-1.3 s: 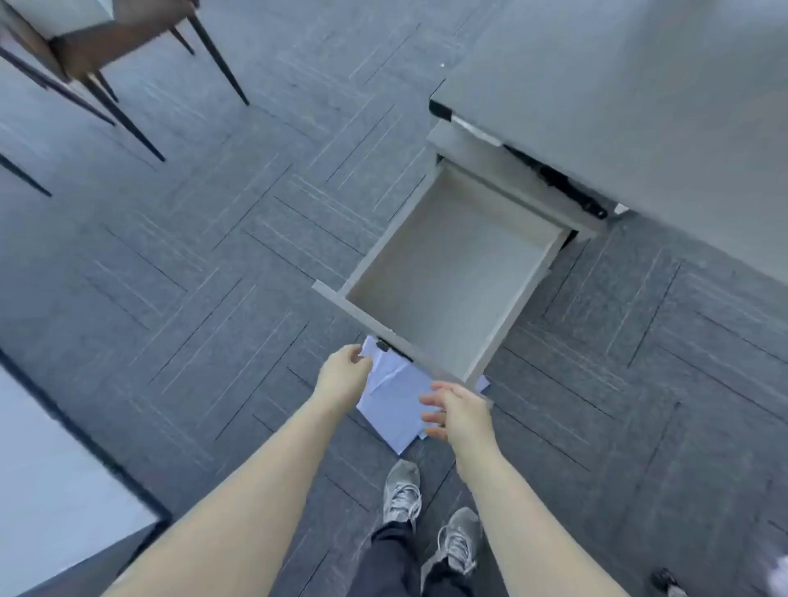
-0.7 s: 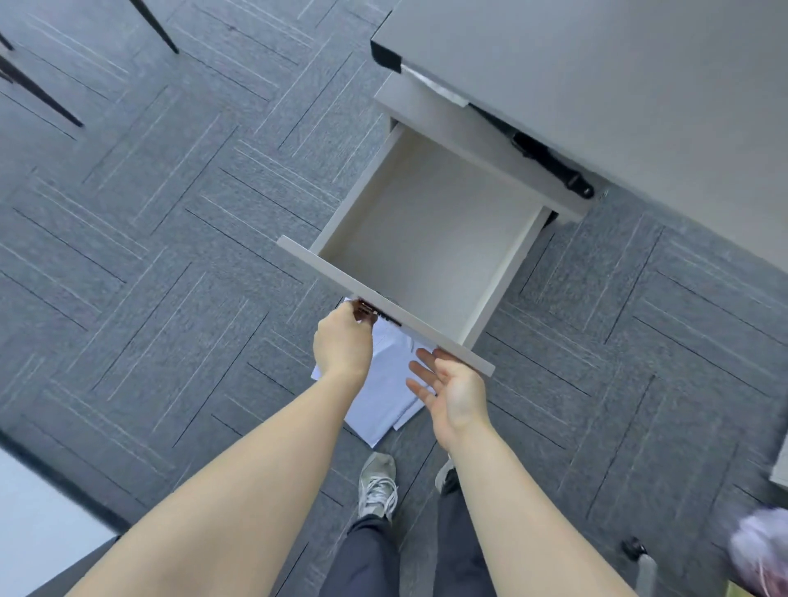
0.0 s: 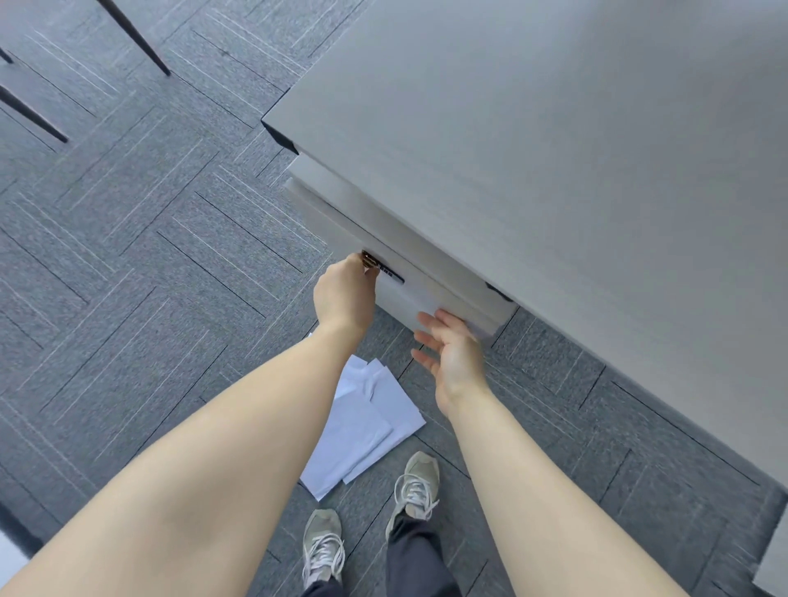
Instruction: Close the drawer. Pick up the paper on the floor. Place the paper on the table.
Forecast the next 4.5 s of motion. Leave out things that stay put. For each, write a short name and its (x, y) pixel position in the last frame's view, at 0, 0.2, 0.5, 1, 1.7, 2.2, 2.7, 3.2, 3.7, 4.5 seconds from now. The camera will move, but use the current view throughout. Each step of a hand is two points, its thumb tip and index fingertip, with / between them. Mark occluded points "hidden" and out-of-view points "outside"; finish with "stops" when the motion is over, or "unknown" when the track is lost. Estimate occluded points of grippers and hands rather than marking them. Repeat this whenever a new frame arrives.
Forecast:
light grey drawer with black lock: (394, 271) (403, 264) (407, 261) (386, 257) (386, 257) (386, 257) (386, 257) (386, 257) (386, 257) hidden
stack of white paper sheets: (357, 421) (357, 421) (357, 421) (357, 421) (357, 421) (342, 401) (354, 374) (365, 197) outside (514, 79)
left hand: (372, 265)/(362, 270) (377, 254)/(366, 260) (372, 258)/(365, 266) (369, 259)/(364, 277) (277, 405)/(272, 400) (311, 401)/(299, 395) (300, 406)/(301, 396) (117, 256)/(107, 271) outside outside
right hand: (432, 324)/(435, 307) (439, 315)/(441, 298) (440, 316)/(442, 299) (435, 313)/(437, 299) (351, 460)/(361, 461) (347, 425)/(363, 428) (340, 417)/(341, 411) (235, 345)/(236, 329) outside outside

